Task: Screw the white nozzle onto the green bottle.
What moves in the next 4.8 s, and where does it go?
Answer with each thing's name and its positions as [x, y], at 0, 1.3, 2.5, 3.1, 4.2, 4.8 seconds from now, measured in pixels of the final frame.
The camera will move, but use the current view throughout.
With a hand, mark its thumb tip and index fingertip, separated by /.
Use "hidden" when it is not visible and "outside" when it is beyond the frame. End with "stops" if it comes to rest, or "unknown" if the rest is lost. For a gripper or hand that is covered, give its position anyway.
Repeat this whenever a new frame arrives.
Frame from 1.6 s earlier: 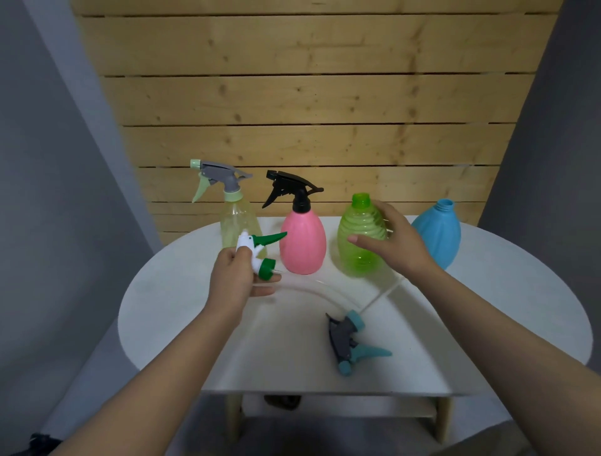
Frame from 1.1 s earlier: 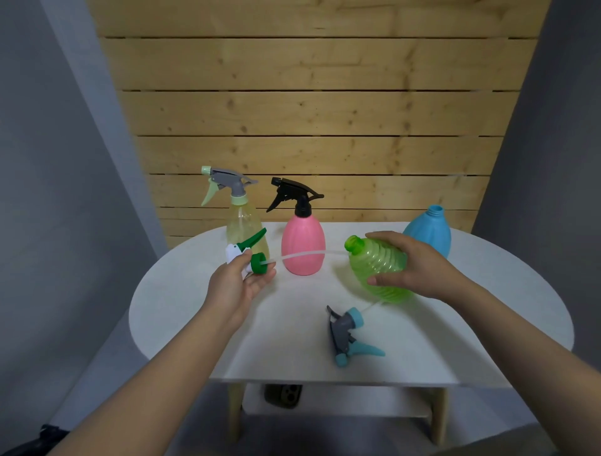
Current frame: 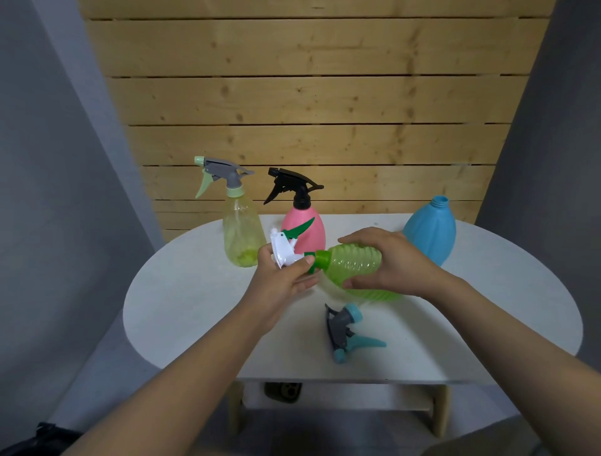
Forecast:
white spray nozzle with green trigger: [286, 250] [259, 244] [271, 246] [265, 243] [256, 240] [259, 237]
green ribbed bottle: [362, 270] [339, 248] [348, 262] [344, 253] [334, 243] [335, 247]
left hand: [311, 258]/[292, 240] [294, 250]/[283, 229] [302, 258]/[286, 231] [298, 251]/[286, 228] [291, 241]/[281, 224] [291, 240]/[274, 221]
right hand: [340, 282]/[336, 237] [359, 242]/[357, 228] [375, 225]/[370, 270] [374, 231]/[367, 250] [370, 236]/[357, 229] [365, 250]/[357, 228]

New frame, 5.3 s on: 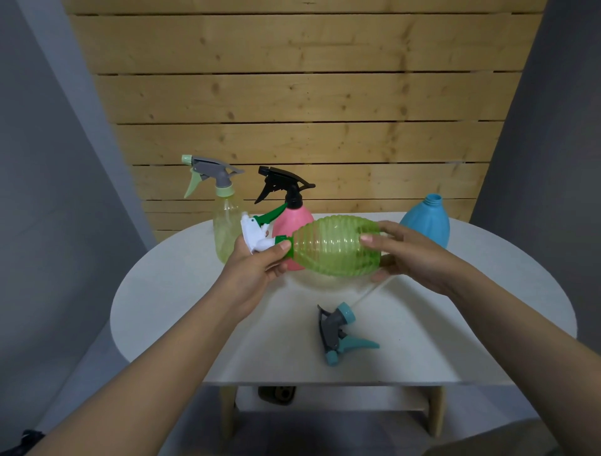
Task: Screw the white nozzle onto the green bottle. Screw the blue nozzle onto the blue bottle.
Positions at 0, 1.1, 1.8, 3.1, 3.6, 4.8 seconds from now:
white spray nozzle with green trigger: [256, 234] [255, 229] [305, 193] [364, 186] stops
green ribbed bottle: [336, 245] [335, 248] [369, 242] [374, 232] [370, 236] [370, 236]
blue and grey spray nozzle: [333, 331] [333, 331] [333, 331] [333, 331] [333, 331] [322, 266]
left hand: [290, 243]/[277, 220] [284, 237]/[263, 211] [337, 237]/[330, 210] [372, 244]/[355, 206] [374, 246]/[348, 221] [330, 253]/[335, 255]
right hand: [360, 240]/[353, 232] [354, 236]/[347, 238] [394, 224]/[361, 260] [384, 234]/[379, 224] [387, 248]/[392, 232] [420, 237]/[442, 222]

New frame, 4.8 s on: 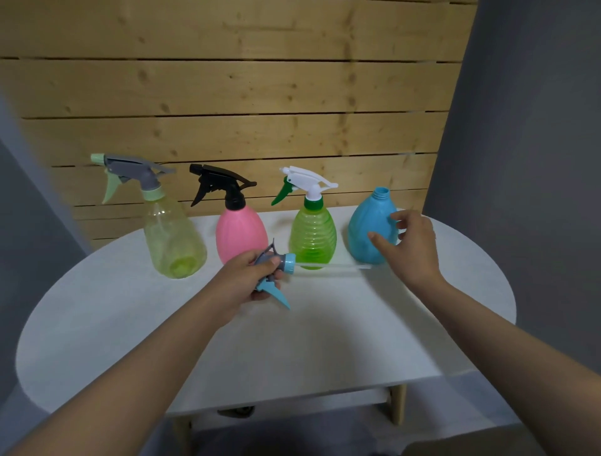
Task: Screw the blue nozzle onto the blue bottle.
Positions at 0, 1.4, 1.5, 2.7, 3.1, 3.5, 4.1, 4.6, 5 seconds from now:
blue and grey spray nozzle: [268, 271] [224, 266] [223, 266] [260, 293] [251, 303] [233, 294] stops
blue bottle: [373, 228] [367, 270] [366, 271] [345, 302] [341, 308] [313, 265] [319, 279] [316, 275] [312, 268]
left hand: [277, 256]/[282, 257] [238, 238]/[244, 252] [236, 240]/[242, 254] [294, 290]/[294, 276] [286, 294]/[288, 287] [261, 268]/[262, 276] [280, 294]/[279, 264] [275, 293]/[276, 263] [272, 287]/[274, 263]
right hand: [370, 232]/[391, 216] [356, 286]/[364, 226] [356, 287]/[363, 226] [331, 308]/[314, 263] [327, 290]/[313, 263] [340, 272]/[333, 233] [345, 237]/[332, 283] [346, 241]/[334, 271] [343, 261]/[330, 241]

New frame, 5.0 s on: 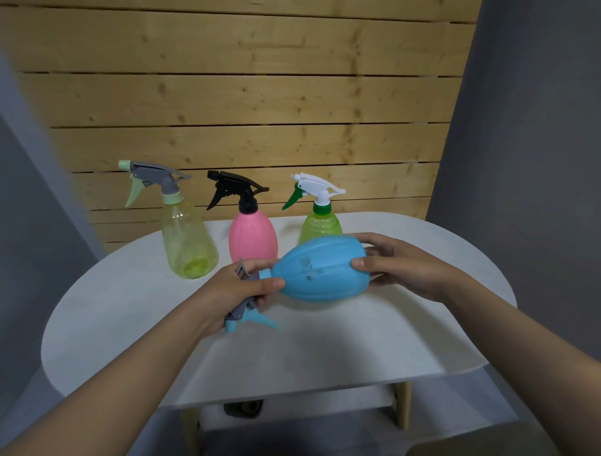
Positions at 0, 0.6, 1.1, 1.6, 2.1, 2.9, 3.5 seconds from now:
blue and grey spray nozzle: [245, 294] [247, 292] [250, 286] [254, 280] [280, 271] [377, 184] [381, 185]
blue bottle: [321, 268] [326, 269] [330, 262] [331, 270] [344, 283] [385, 238] [383, 236]
left hand: [285, 285]/[285, 264] [285, 285]/[280, 271] [288, 276]/[272, 271] [294, 277]/[275, 266] [312, 276]/[303, 263] [367, 251]/[365, 228] [370, 252]/[366, 232]
right hand: [351, 261]/[338, 243] [355, 248]/[343, 257] [352, 232]/[335, 245] [352, 248]/[344, 230] [333, 306]/[327, 248] [376, 236]/[395, 212] [378, 236]/[404, 210]

